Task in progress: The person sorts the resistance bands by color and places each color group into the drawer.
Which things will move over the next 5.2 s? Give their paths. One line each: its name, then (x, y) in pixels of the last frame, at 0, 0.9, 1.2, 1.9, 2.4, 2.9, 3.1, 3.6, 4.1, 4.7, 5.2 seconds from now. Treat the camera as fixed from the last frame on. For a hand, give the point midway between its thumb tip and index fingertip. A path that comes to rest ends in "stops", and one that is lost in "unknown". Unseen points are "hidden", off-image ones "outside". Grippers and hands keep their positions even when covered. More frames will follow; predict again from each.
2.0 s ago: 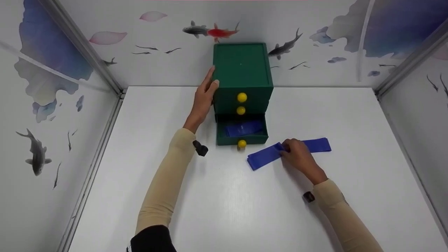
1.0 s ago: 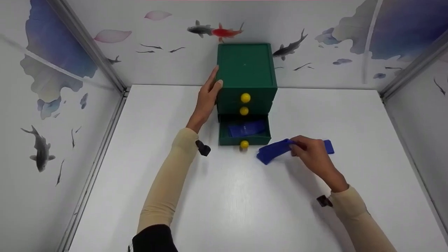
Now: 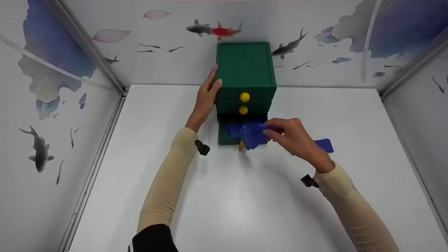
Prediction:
blue resistance band: (255, 137) (227, 125) (232, 125) (241, 127) stops
blue resistance band: (322, 146) (322, 146) (322, 146) (322, 146) (322, 146) (322, 146) (322, 146) (322, 146) (322, 146) (305, 147) (303, 147)
right hand: (266, 132) (239, 118) (248, 118) (255, 122) (270, 119) (301, 124) (316, 129) (331, 140) (333, 148) (331, 146) (330, 144)

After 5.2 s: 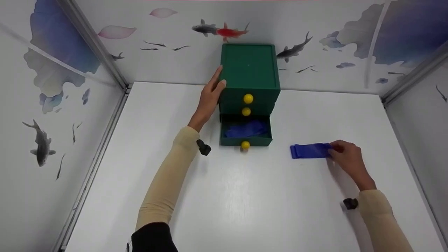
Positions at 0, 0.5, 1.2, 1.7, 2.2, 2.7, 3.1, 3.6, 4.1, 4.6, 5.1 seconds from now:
blue resistance band: (311, 150) (310, 148) (300, 137) (282, 132) (254, 127) (238, 126) (230, 126) (233, 126) (243, 127) (243, 128) (247, 128)
right hand: (331, 148) (331, 143) (314, 134) (294, 128) (268, 123) (247, 120) (238, 122) (248, 120) (259, 122) (258, 124) (264, 123)

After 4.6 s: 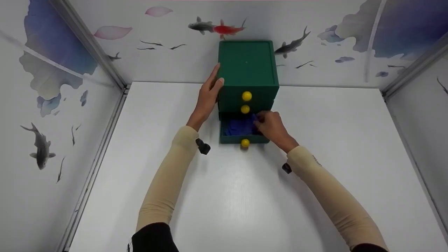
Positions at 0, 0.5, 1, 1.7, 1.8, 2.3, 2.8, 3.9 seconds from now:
green drawer with yellow knob: (245, 134) (245, 134) (245, 134) (245, 134) (245, 134) (245, 134) (245, 134) (243, 121)
right hand: (257, 121) (263, 121) (266, 133) (257, 152) (256, 152) (250, 149) (247, 145) (246, 128)

